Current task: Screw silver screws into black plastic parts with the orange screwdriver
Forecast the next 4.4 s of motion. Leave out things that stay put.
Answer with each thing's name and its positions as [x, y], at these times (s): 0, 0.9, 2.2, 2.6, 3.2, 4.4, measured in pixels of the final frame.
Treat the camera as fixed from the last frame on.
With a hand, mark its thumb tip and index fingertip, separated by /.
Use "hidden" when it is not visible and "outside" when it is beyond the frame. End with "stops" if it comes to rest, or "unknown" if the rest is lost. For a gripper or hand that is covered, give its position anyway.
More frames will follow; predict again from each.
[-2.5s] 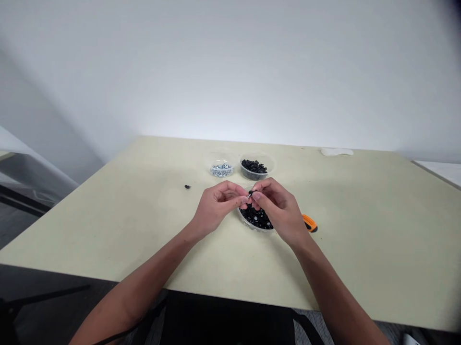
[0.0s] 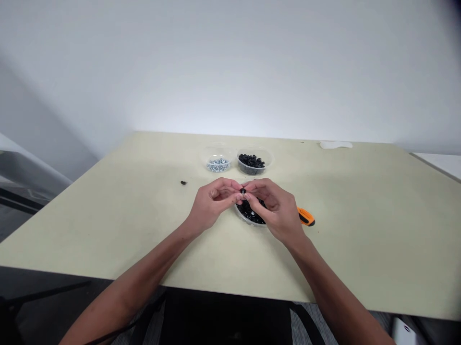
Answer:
orange and black screwdriver: [304, 216] [304, 216] [304, 216] [304, 216] [304, 216] [279, 224]
small black plastic part with silver screw: [243, 191] [243, 189] [214, 200] stops

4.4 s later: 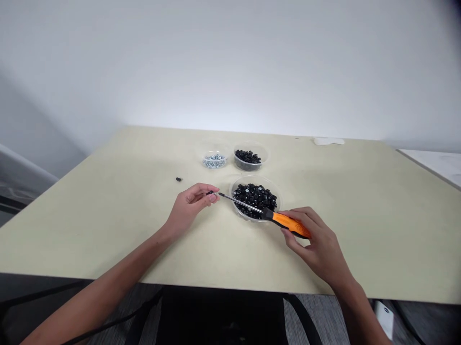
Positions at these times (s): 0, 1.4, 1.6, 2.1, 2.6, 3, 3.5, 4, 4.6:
orange and black screwdriver: [277, 218] [278, 220] [278, 220] [278, 220] [281, 224] [277, 216] [275, 218] [279, 201] [276, 177]
small black plastic part with silver screw: [211, 194] [212, 196] [212, 196] [212, 198] [213, 202] [211, 201] [210, 201] [212, 194] [217, 183]
left hand: [215, 195]/[216, 191] [217, 196]/[217, 196] [216, 197]/[218, 197] [217, 198]/[218, 198] [217, 205]/[218, 202] [215, 203]/[216, 200] [216, 204]/[212, 203] [216, 194]/[213, 196] [222, 184]/[217, 185]
right hand: [284, 227]/[278, 215] [286, 230]/[277, 217] [286, 230]/[278, 217] [286, 230]/[278, 217] [297, 226]/[291, 213] [295, 216]/[289, 208] [295, 220]/[288, 209] [295, 205]/[294, 189] [297, 172]/[292, 165]

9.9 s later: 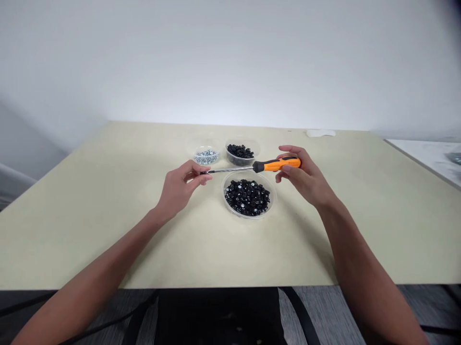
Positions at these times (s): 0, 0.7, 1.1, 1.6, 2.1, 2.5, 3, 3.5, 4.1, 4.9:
right hand: [282, 164]/[281, 150] [283, 164]/[281, 147] [279, 167]/[278, 150] [283, 168]/[281, 151] [283, 168]/[279, 155] [282, 168]/[280, 158] [282, 166]/[282, 153] [276, 172]/[274, 160] [285, 159]/[280, 155] [282, 165]/[282, 153]

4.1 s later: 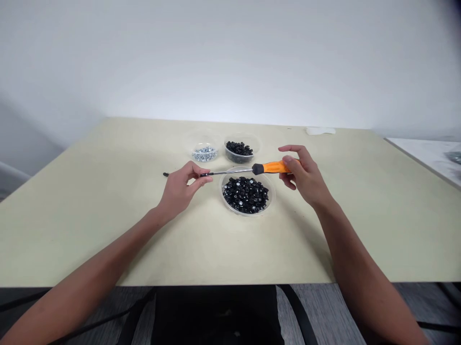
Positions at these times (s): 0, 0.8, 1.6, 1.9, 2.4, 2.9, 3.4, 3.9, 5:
right hand: [284, 156]/[279, 152] [281, 162]/[281, 149] [282, 163]/[277, 151] [283, 159]/[275, 151] [278, 166]/[277, 149] [279, 157]/[274, 156] [280, 155]/[273, 168] [279, 156]/[290, 183] [279, 156]/[280, 175]

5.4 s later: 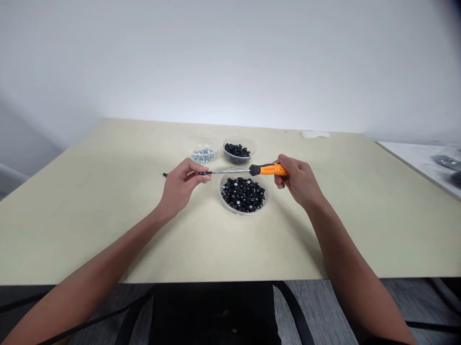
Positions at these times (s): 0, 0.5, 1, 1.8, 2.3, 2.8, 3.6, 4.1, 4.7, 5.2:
orange and black screwdriver: [263, 170] [259, 165] [261, 163] [261, 165] [262, 168] [263, 166] [277, 186] [270, 189] stops
clear bowl of black parts with screws: [243, 193] [243, 193] [243, 193] [243, 193] [243, 193] [243, 193] [243, 194] [218, 196] [214, 200] [214, 200]
left hand: [209, 176]/[203, 174] [205, 171]/[205, 170] [208, 170]/[206, 170] [208, 171]/[205, 171] [211, 179]/[204, 179] [207, 175]/[202, 176] [223, 183]/[217, 192] [192, 183]/[187, 194] [209, 162]/[211, 151] [208, 156]/[210, 154]
right hand: [279, 156]/[274, 169] [279, 156]/[269, 161] [277, 162]/[276, 158] [275, 169]/[279, 164] [278, 167]/[272, 157] [280, 159]/[273, 161] [289, 188]/[287, 188] [275, 176]/[276, 172] [226, 159]/[229, 147] [227, 152]/[228, 144]

